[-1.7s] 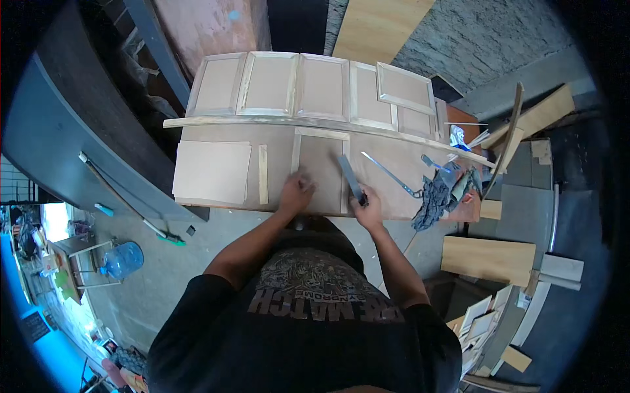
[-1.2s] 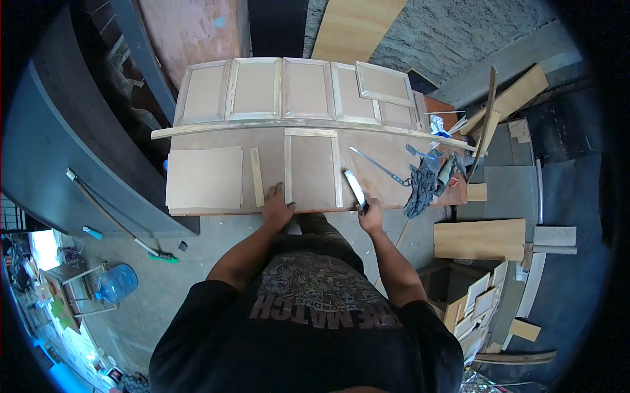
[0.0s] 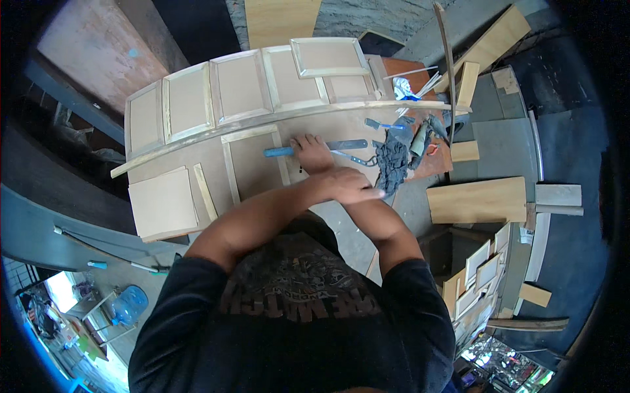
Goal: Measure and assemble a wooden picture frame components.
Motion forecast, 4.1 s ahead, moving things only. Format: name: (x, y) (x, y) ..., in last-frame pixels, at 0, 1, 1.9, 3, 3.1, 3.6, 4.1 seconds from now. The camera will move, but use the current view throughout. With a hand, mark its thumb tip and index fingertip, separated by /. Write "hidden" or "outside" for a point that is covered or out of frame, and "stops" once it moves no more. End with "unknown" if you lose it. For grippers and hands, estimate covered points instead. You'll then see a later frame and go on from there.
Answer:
metal try square: (315, 148) (321, 159) (332, 170) stops
left hand: (381, 196)/(366, 192) (352, 187)/(351, 177) (236, 232)/(221, 215) (244, 222)/(233, 205) stops
right hand: (298, 151)/(294, 139) (307, 165)/(299, 156) (330, 170)/(329, 158) (312, 184)/(304, 164) (317, 185)/(310, 165) (317, 186)/(310, 168) (313, 186)/(308, 172)

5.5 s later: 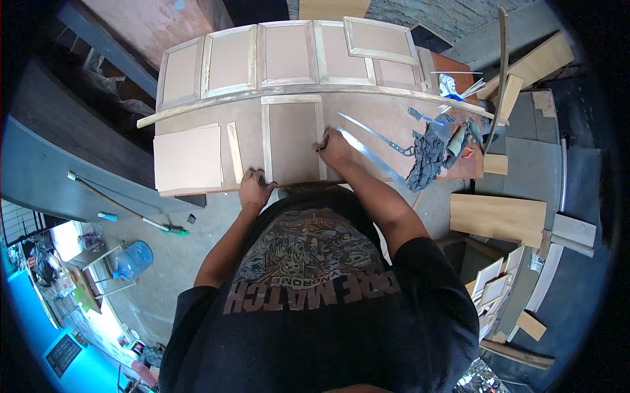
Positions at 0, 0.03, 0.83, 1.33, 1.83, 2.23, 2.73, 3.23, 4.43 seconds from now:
dark pencil: (323, 144) (322, 144) (320, 140) (315, 122) (320, 117) (320, 117) (320, 117) (321, 118) (331, 174)
left hand: (274, 185)/(263, 178) (274, 185)/(263, 178) (272, 187)/(261, 173) (268, 155)/(254, 145) (273, 124)/(252, 111) (276, 125)/(257, 111) (276, 125)/(259, 109) (278, 129)/(259, 114) (273, 190)/(259, 162)
right hand: (314, 146)/(327, 139) (314, 145)/(327, 138) (315, 140)/(325, 133) (310, 117)/(319, 110) (314, 113)/(318, 104) (315, 114)/(318, 100) (315, 115)/(317, 101) (317, 116)/(318, 100) (332, 174)/(324, 156)

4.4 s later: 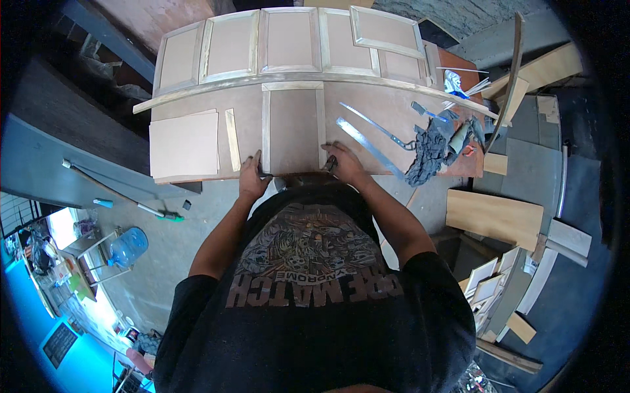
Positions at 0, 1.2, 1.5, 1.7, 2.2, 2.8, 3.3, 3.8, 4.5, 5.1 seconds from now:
short wooden strip: (232, 140) (232, 140) (232, 140) (232, 140) (232, 140) (232, 140) (232, 140) (232, 138) (290, 164) (300, 159)
left hand: (270, 178)/(257, 149) (270, 175)/(260, 149) (270, 175)/(261, 148) (270, 176)/(262, 149) (266, 174)/(262, 149) (267, 175)/(261, 150) (268, 174)/(260, 150) (241, 163)/(225, 157) (265, 169)/(269, 157) (266, 176)/(262, 154)
right hand: (331, 164)/(324, 146) (336, 162)/(327, 142) (337, 159)/(328, 141) (337, 157)/(330, 140) (337, 158)/(332, 142) (338, 156)/(331, 141) (338, 156)/(331, 142) (332, 155)/(332, 141) (310, 161)/(310, 138) (320, 163)/(316, 151)

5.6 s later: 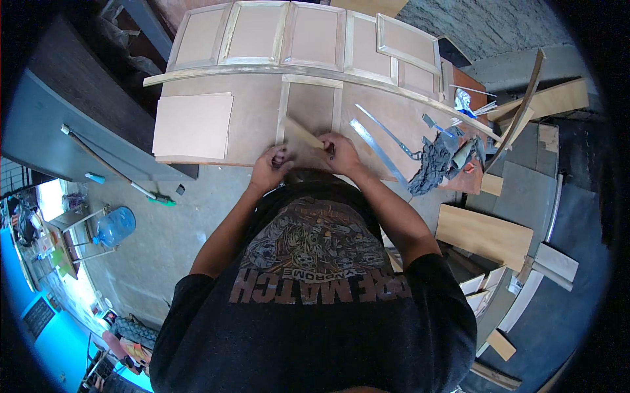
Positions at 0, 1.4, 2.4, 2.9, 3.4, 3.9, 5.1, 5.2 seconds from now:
short wooden strip: (304, 135) (300, 136) (308, 159) stops
dark pencil: (330, 150) hidden (345, 166) stops
left hand: (290, 164)/(286, 148) (266, 140)/(267, 135) (274, 163)/(274, 153) (273, 165)/(273, 157) (272, 164)/(272, 154) (273, 165)/(272, 155) stops
right hand: (319, 153)/(318, 142) (335, 132)/(336, 134) (343, 166)/(340, 159) (335, 168)/(338, 158) (337, 168)/(338, 158) stops

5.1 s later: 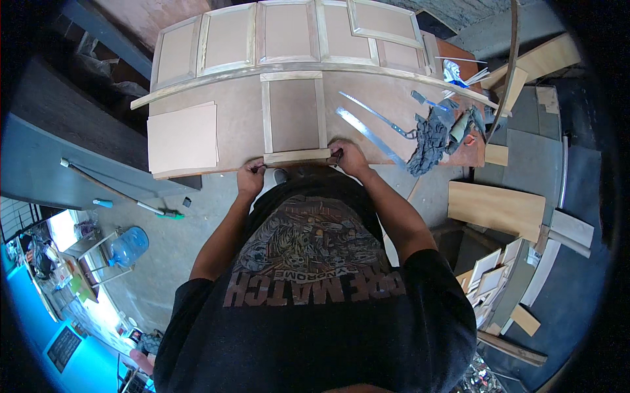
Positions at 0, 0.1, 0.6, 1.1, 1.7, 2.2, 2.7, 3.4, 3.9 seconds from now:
dark pencil: (337, 155) (337, 155) (337, 156) (337, 156) (365, 185) (362, 204) (363, 195) (383, 228) (383, 213)
left hand: (264, 166)/(264, 160) (264, 166)/(264, 160) (264, 166)/(264, 159) (265, 167)/(264, 156) (237, 199)/(223, 189) (255, 210)/(245, 204) (256, 227)/(247, 223) (264, 178)/(256, 164) (270, 161)/(270, 144)
right hand: (336, 158)/(332, 151) (336, 157)/(331, 150) (337, 156)/(331, 149) (339, 154)/(331, 150) (361, 176)/(364, 179) (358, 193)/(362, 197) (359, 181)/(354, 185) (381, 213)/(375, 216) (382, 199)/(375, 205)

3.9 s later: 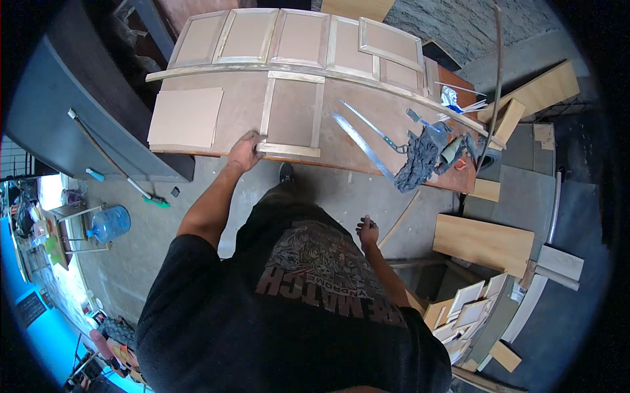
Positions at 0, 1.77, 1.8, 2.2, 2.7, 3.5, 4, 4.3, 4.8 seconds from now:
metal try square: (365, 147) (365, 147) (365, 147) (365, 147) (361, 141) (360, 146) (357, 142) stops
short wooden strip: (288, 149) (297, 147) (297, 145) (261, 117) (252, 117) (273, 101) (261, 109) (264, 105) (252, 111)
dark pencil: (366, 223) (370, 142) (370, 140) (303, 110) (280, 111) stops
left hand: (262, 154)/(266, 137) (303, 156)/(304, 146) (304, 156)/(305, 145) (266, 126)/(262, 115) (257, 130)/(253, 114) (283, 111)/(284, 93) (269, 117)/(270, 100) (273, 112)/(272, 96) (262, 119)/(260, 103)
right hand: (367, 213)/(359, 219) (367, 151)/(365, 157) (367, 150)/(365, 157) (303, 131)/(311, 141) (367, 149)/(373, 139) (380, 184)/(390, 167) (375, 182)/(380, 165) (373, 184)/(374, 168) (363, 174)/(375, 160)

